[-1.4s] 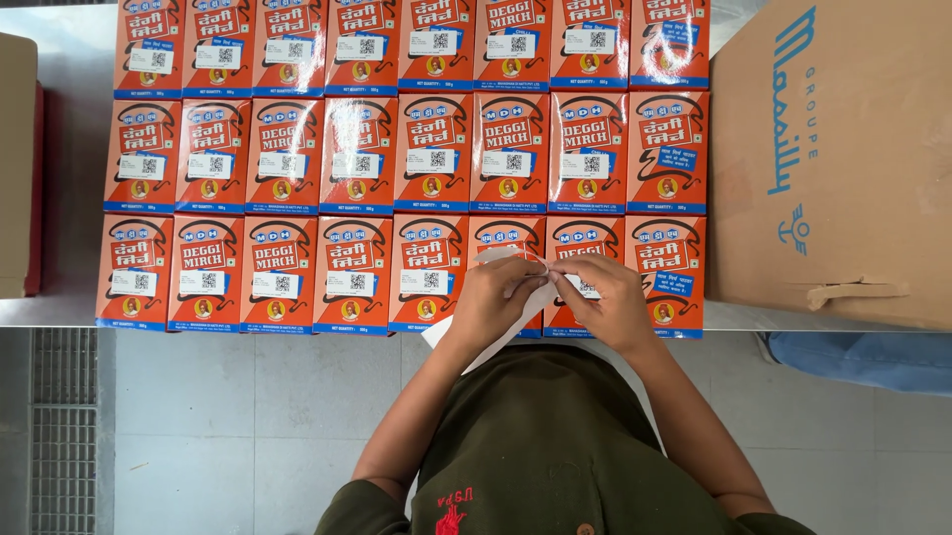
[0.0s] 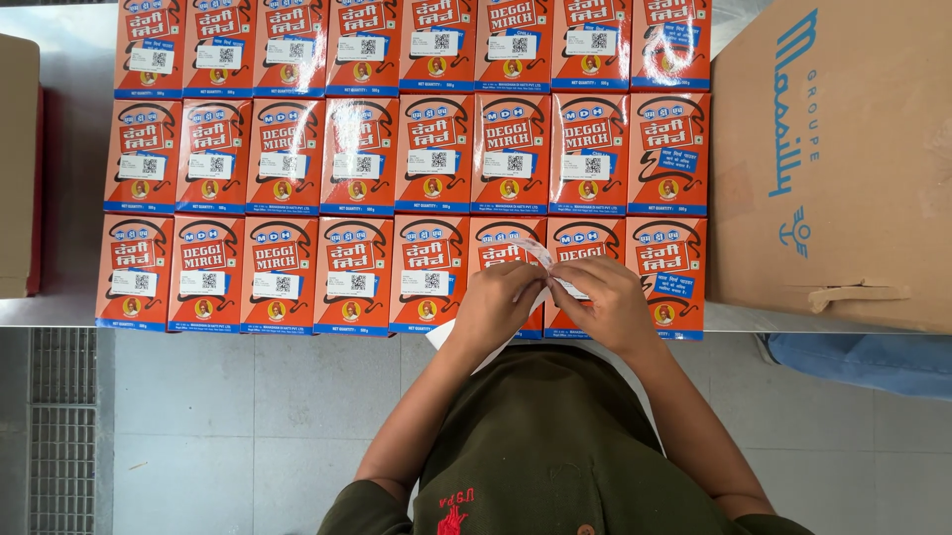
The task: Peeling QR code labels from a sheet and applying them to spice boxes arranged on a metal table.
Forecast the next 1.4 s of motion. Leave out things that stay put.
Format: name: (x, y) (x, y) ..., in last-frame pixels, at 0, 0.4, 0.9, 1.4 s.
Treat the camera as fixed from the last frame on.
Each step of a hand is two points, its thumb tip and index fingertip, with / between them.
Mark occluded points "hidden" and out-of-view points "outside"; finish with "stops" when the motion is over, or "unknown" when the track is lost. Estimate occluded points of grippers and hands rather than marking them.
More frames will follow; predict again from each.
right hand: (553, 285)/(554, 270) (552, 287)/(553, 273) (555, 284)/(556, 272) (574, 270)/(575, 261)

